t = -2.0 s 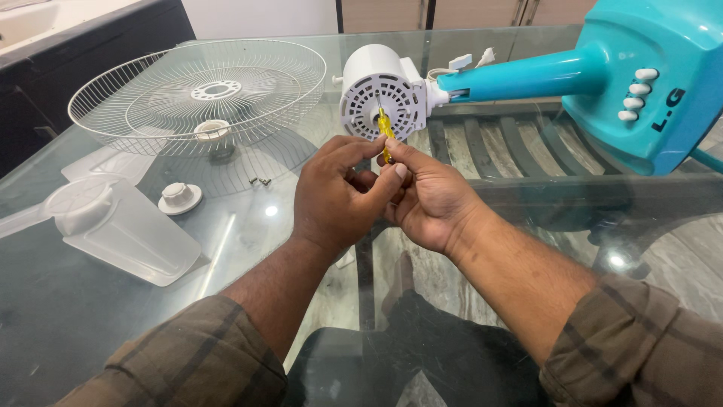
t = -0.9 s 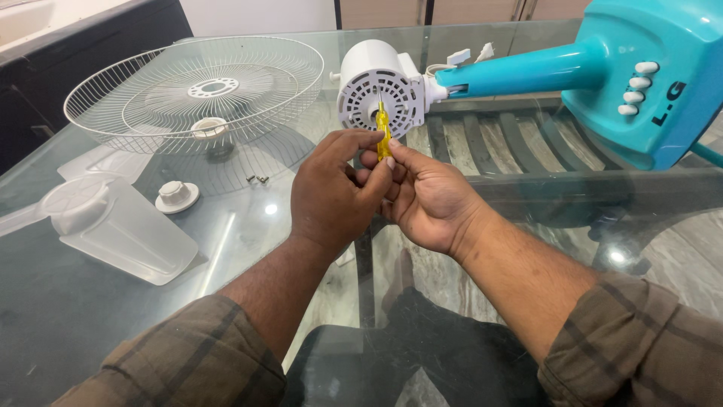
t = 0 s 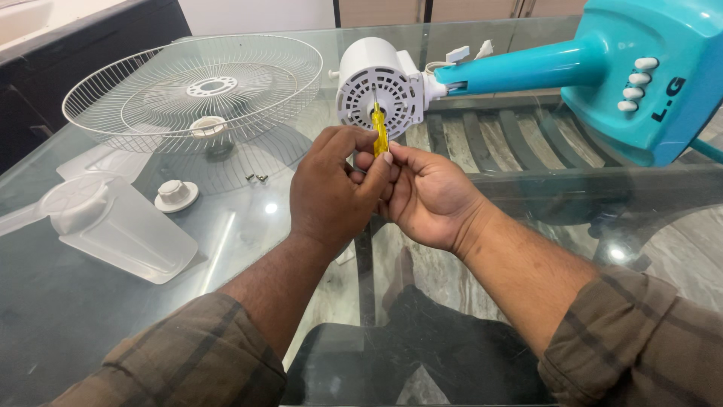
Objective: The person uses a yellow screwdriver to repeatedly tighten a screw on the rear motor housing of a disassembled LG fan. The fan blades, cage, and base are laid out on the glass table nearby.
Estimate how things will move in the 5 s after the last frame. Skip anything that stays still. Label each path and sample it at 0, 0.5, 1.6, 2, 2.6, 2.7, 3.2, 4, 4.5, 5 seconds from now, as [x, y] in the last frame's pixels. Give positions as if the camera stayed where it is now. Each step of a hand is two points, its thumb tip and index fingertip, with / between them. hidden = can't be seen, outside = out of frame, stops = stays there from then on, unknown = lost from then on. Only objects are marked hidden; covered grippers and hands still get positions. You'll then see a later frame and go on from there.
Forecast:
yellow screwdriver: [378, 121] [380, 121] [379, 121] [414, 110] [343, 113] [334, 117] [356, 135] [360, 120] [367, 127] [378, 127]
left hand: [385, 157]/[373, 141] [387, 157]/[377, 140] [382, 163]/[374, 145] [387, 162]/[382, 149] [352, 138]/[355, 148] [348, 136]/[347, 149] [358, 151]/[346, 147] [359, 133]/[354, 138] [371, 144]/[362, 152] [383, 146]/[369, 152]
right hand: [398, 143]/[365, 149] [398, 136]/[364, 146] [382, 134]/[370, 147] [377, 148]/[365, 148] [351, 180]/[355, 171] [352, 176]/[357, 169] [435, 160]/[451, 157] [416, 179]/[432, 178] [419, 170]/[437, 173] [385, 125]/[372, 151]

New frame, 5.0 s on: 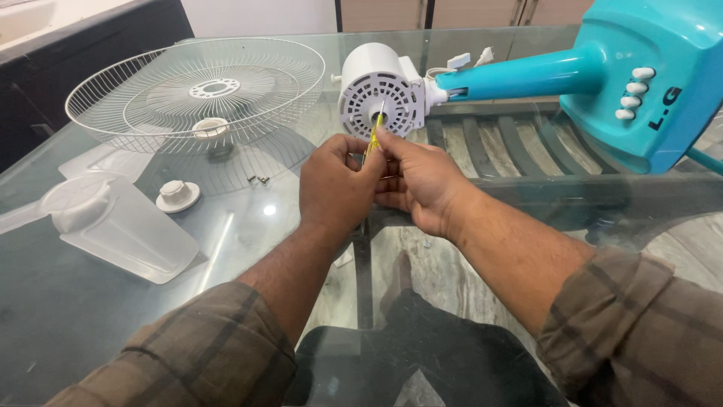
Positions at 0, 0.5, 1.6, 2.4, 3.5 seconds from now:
yellow screwdriver: [376, 130] [390, 139] [380, 131] [381, 128] [378, 123]
left hand: [380, 149]/[367, 155] [391, 177]/[386, 145] [400, 171]/[379, 143] [396, 172]/[376, 141] [388, 164]/[375, 135]
right hand: [383, 129]/[369, 154] [397, 135]/[379, 145] stops

